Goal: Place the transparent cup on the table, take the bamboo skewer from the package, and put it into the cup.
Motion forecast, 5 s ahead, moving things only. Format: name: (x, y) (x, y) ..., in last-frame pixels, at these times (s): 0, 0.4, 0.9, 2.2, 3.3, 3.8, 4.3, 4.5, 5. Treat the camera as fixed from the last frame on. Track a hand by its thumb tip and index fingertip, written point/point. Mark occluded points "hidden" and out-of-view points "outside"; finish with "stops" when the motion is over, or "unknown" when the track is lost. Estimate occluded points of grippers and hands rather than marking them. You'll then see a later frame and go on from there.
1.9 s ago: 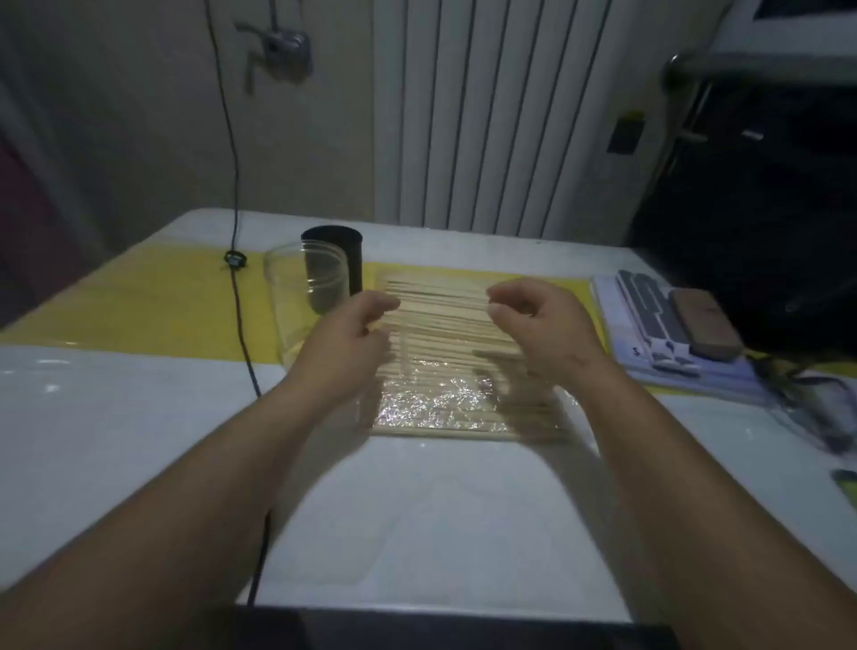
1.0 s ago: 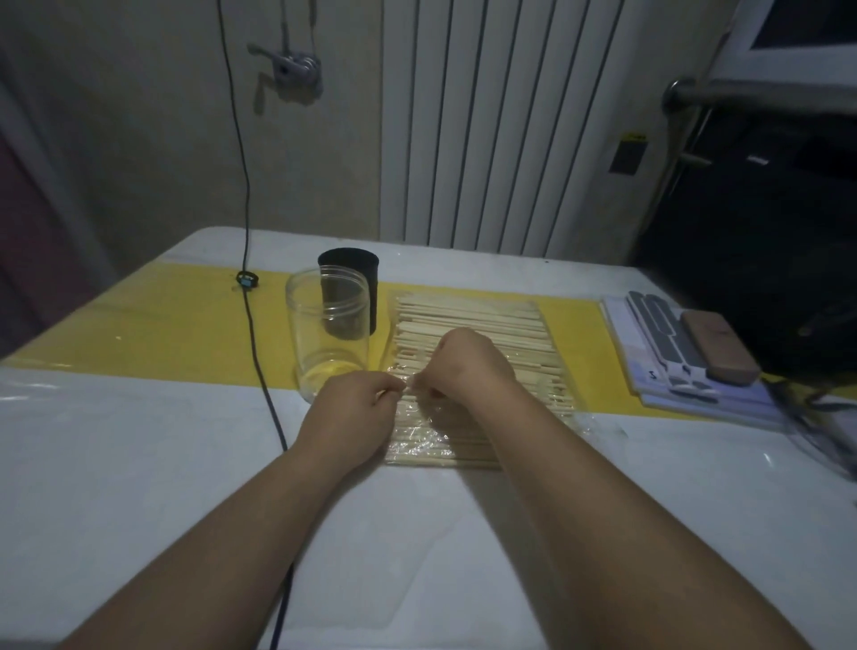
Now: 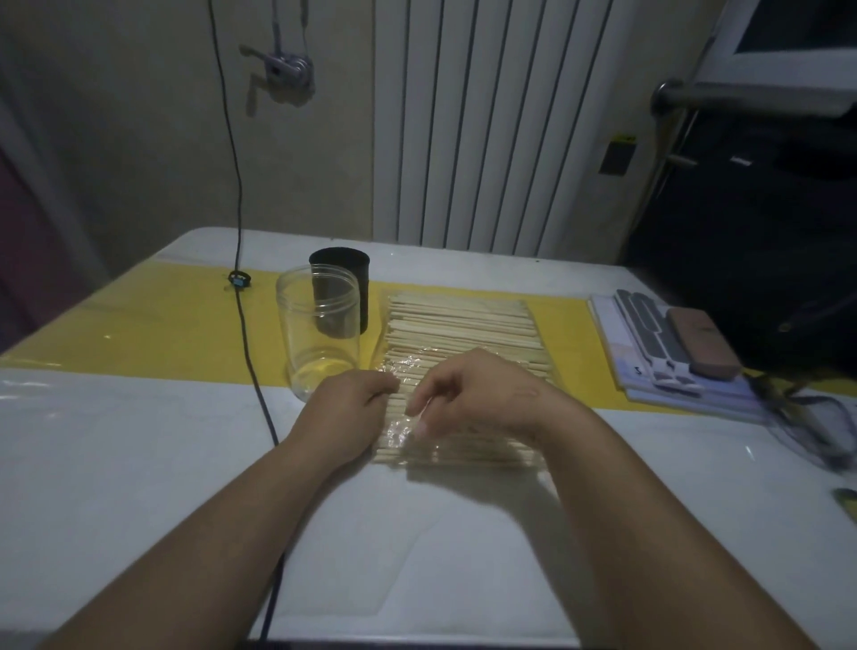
transparent plastic cup: (320, 331) (320, 331) (320, 331) (320, 331) (337, 310) (349, 324) (342, 324) stops
clear plastic package of bamboo skewers: (462, 378) (467, 381) (473, 382) (464, 319) stops
left hand: (380, 392)/(400, 381) (377, 396)/(386, 390) (409, 417)/(410, 385) (423, 343)/(434, 301) (379, 334)/(337, 261) (378, 356)/(348, 280) (370, 355)/(337, 277) stops
right hand: (418, 432)/(411, 416) (494, 362)/(496, 369) (518, 421)/(531, 363) (491, 339)/(483, 322) (446, 364)/(434, 362) (422, 365)/(421, 359) (424, 367)/(426, 361) stops

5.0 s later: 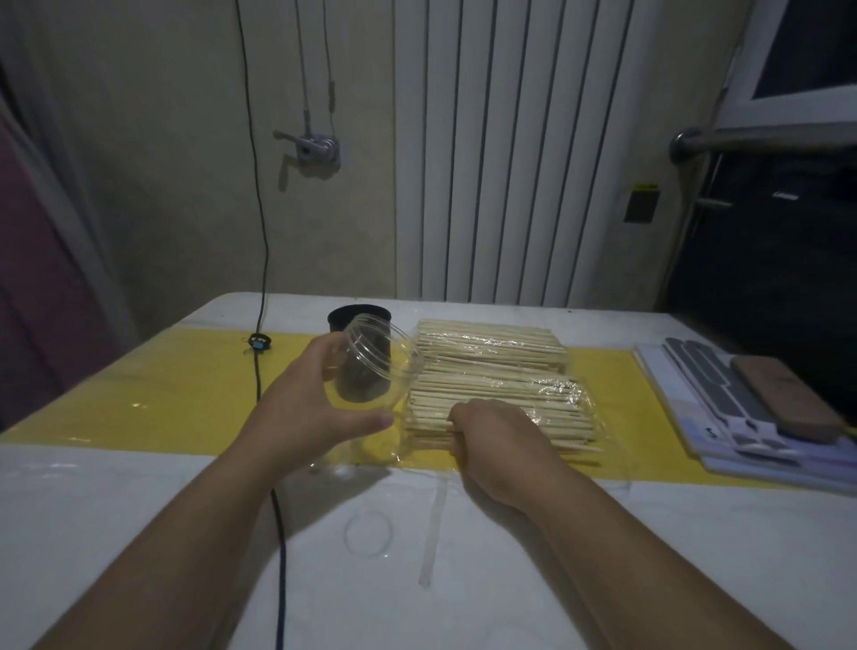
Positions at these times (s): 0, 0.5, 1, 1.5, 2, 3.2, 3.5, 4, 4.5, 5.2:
bunch of bamboo skewers: (503, 448) (507, 418) (501, 401) (531, 366) (508, 377) (402, 387) stops
bunch of bamboo skewers: hidden hidden hidden hidden hidden hidden (506, 443) (505, 442) (508, 445) (505, 405)
left hand: (393, 421)/(354, 333) (377, 431)/(350, 337) (375, 444)/(364, 343) (377, 440)/(363, 342) (377, 444)/(365, 344) (377, 433)/(359, 341) stops
right hand: (457, 429)/(456, 430) (438, 411)/(460, 399) (464, 359)/(486, 393) (562, 322)/(522, 349) (530, 328)/(501, 363) (459, 436)/(450, 432) (458, 427)/(445, 426) (452, 428)/(446, 423) (460, 429)/(451, 424) (427, 412)/(467, 401)

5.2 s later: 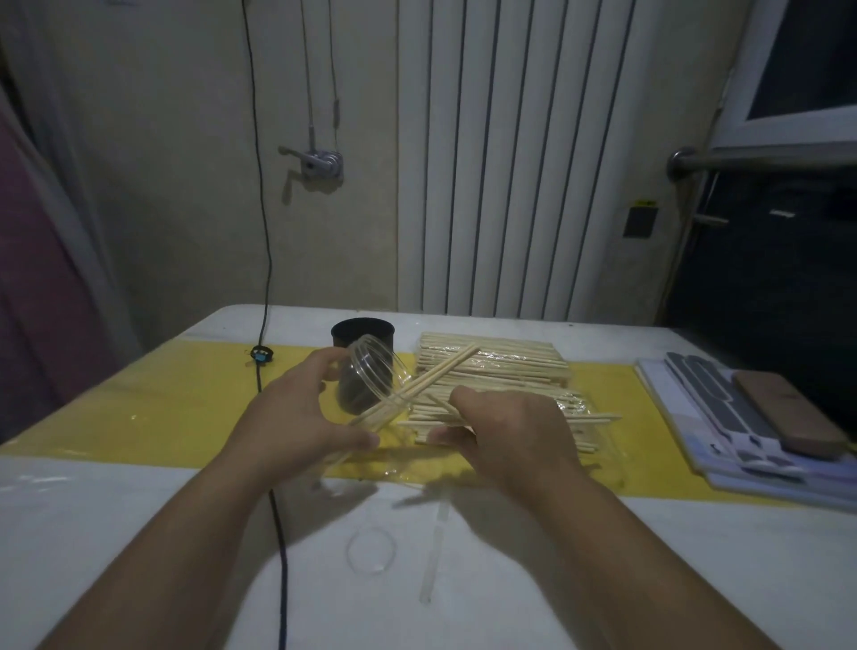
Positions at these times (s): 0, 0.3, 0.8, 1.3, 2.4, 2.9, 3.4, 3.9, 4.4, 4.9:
bunch of bamboo skewers: (509, 421) (520, 413) (508, 399) (514, 380) hidden hidden hidden hidden hidden hidden
bunch of bamboo skewers: hidden hidden hidden hidden hidden hidden (503, 455) (510, 459) (513, 462) (521, 435)
right hand: (431, 427)/(471, 416) (452, 397)/(485, 410) (485, 356)/(493, 376) (546, 336)/(514, 359) (479, 435)/(478, 444) (467, 440)/(458, 439) (454, 435)/(452, 428) (453, 444)/(455, 435) (451, 445)/(461, 441) (449, 433)/(461, 426)

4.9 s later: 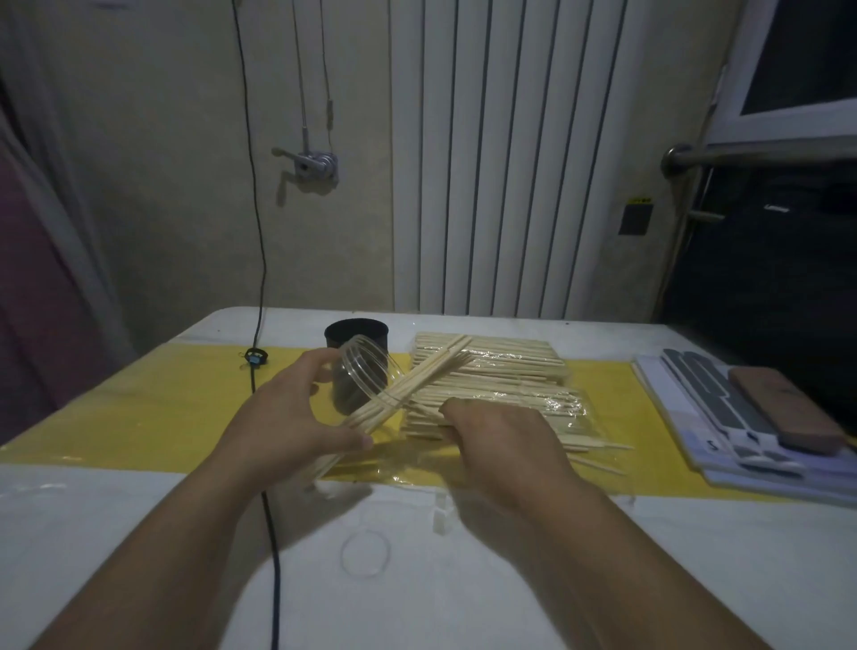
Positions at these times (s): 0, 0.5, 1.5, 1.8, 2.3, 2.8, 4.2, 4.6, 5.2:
bunch of bamboo skewers: (516, 434) (507, 409) (477, 389) (424, 403) hidden hidden hidden hidden hidden
bunch of bamboo skewers: hidden hidden hidden hidden hidden hidden (508, 433) (517, 408) (549, 354)
right hand: (443, 433)/(455, 426) (463, 369)/(485, 396) (483, 346)/(488, 374) (508, 335)/(501, 348) (485, 416)/(477, 425) (463, 432)/(451, 427) (464, 430)/(468, 415) (465, 387)/(495, 417) (568, 320)/(541, 331)

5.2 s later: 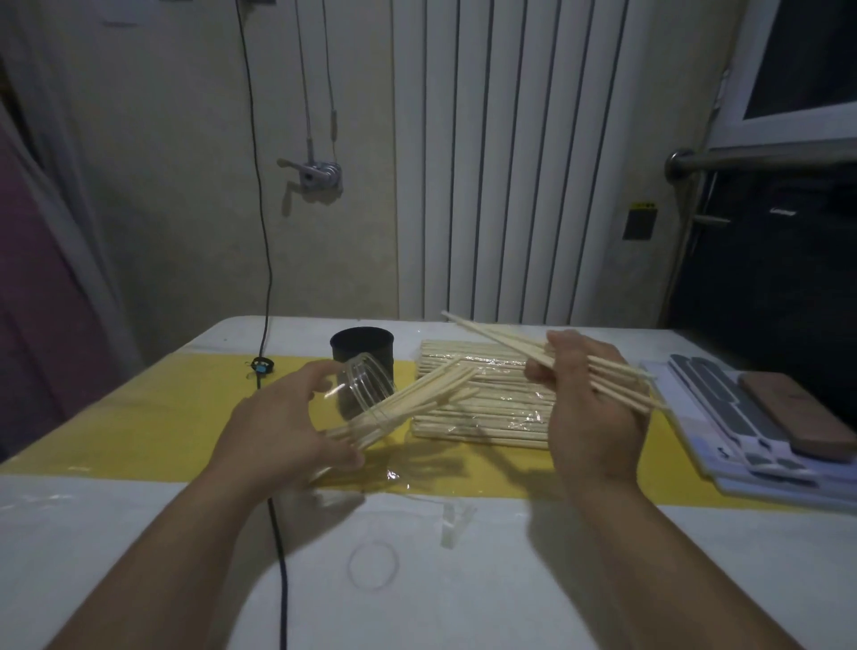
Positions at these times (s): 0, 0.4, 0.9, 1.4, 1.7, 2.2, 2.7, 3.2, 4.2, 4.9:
bunch of bamboo skewers: (556, 362) (484, 390) hidden hidden hidden hidden hidden hidden hidden hidden
bunch of bamboo skewers: hidden hidden hidden hidden hidden hidden hidden (511, 458) (513, 453) (522, 435)
left hand: (364, 465)/(351, 366) (363, 470)/(353, 367) (360, 465)/(348, 367) (361, 458)/(342, 362) (361, 456)/(341, 359) stops
right hand: (574, 328)/(547, 339) (500, 352)/(484, 373) (509, 378)/(491, 378) (478, 454)/(467, 460) (478, 443)/(460, 438) (477, 444)/(455, 428) (470, 440)/(457, 439) (468, 443)/(455, 442) (466, 452)/(464, 441) (459, 429)/(467, 419)

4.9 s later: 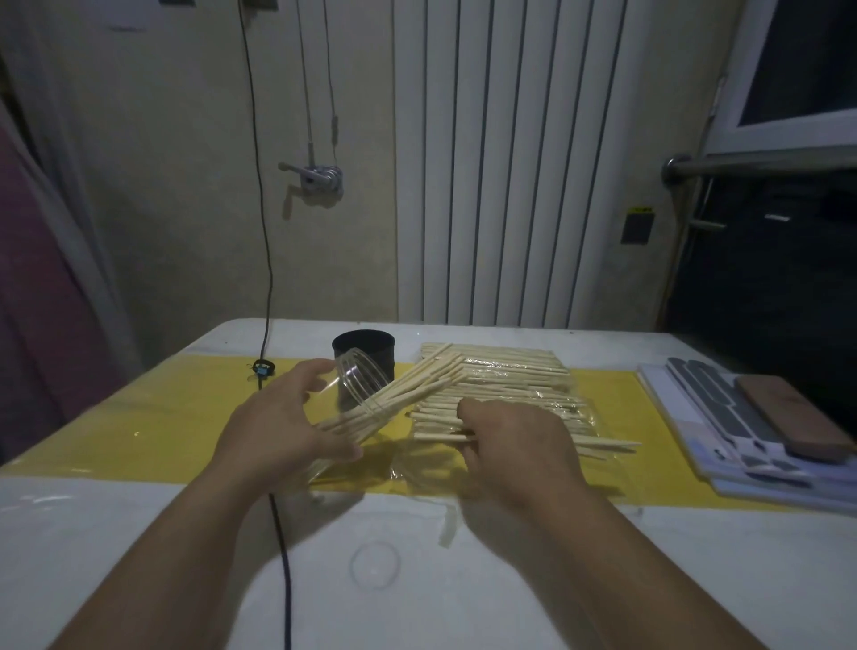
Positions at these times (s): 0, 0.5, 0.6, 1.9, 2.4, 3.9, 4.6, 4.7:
bunch of bamboo skewers: (522, 437) (520, 410) (531, 382) (420, 403) (397, 398) stops
left hand: (362, 454)/(337, 360) (364, 457)/(343, 362) (363, 458)/(345, 365) (362, 471)/(356, 367) (364, 462)/(355, 372) (363, 459)/(349, 366) stops
right hand: (460, 431)/(468, 421) (492, 367)/(493, 379) (510, 359)/(498, 361) (494, 355)/(491, 385) (477, 446)/(470, 458) (462, 435)/(456, 430) (462, 451)/(450, 445) (461, 449)/(452, 445)

